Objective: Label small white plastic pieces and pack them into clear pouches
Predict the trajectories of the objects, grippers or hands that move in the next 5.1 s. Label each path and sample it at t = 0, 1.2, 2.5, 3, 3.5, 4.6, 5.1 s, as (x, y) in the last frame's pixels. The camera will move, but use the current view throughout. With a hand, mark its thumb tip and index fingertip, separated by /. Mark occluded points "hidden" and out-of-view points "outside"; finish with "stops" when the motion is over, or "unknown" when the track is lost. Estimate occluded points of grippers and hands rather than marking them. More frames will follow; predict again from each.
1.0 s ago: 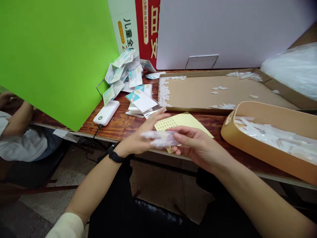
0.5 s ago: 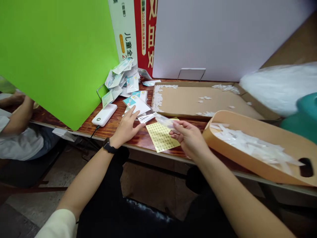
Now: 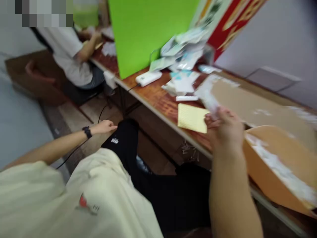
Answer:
bunch of small white plastic pieces: (210, 102) (210, 107) (195, 96) (178, 106) (180, 102) hidden hidden
clear pouch with blue and white card: (183, 85) (183, 85) (189, 86) (166, 97) (173, 96) (166, 107) (164, 126)
white adhesive backing strip: (187, 99) (187, 99) (196, 102) (188, 119) (199, 125) (185, 141) (193, 145)
left hand: (119, 129)/(113, 131) (181, 101)/(182, 95) (210, 109)/(216, 111) (175, 95)/(174, 95) (186, 95)/(183, 96) (166, 104)/(173, 101) (194, 145)/(189, 147)
right hand: (213, 109)/(217, 111) (218, 110)/(220, 112) (203, 101)/(201, 101) (184, 106)/(181, 103) (185, 117)/(192, 108) (168, 121)/(170, 130) unknown

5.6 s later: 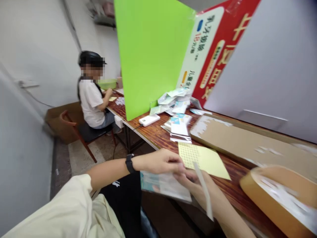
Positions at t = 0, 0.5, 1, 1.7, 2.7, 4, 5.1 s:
clear pouch with blue and white card: (165, 185) (206, 175) (216, 152) (221, 152) (214, 142) (203, 140) (195, 140)
white adhesive backing strip: (205, 190) (233, 139) hidden hidden (198, 136) (210, 139) (196, 130)
left hand: (187, 173)/(184, 176) (210, 144)/(209, 151) (207, 147)/(204, 149) (199, 148)/(195, 150) (203, 152)/(195, 158) (208, 150)/(203, 154) (188, 141)/(191, 145)
right hand: (173, 172)/(178, 185) (236, 161)/(230, 158) (238, 168)/(234, 168) (231, 167)/(233, 181) (219, 172)/(218, 163) (209, 156)/(204, 148) (214, 145)/(210, 139)

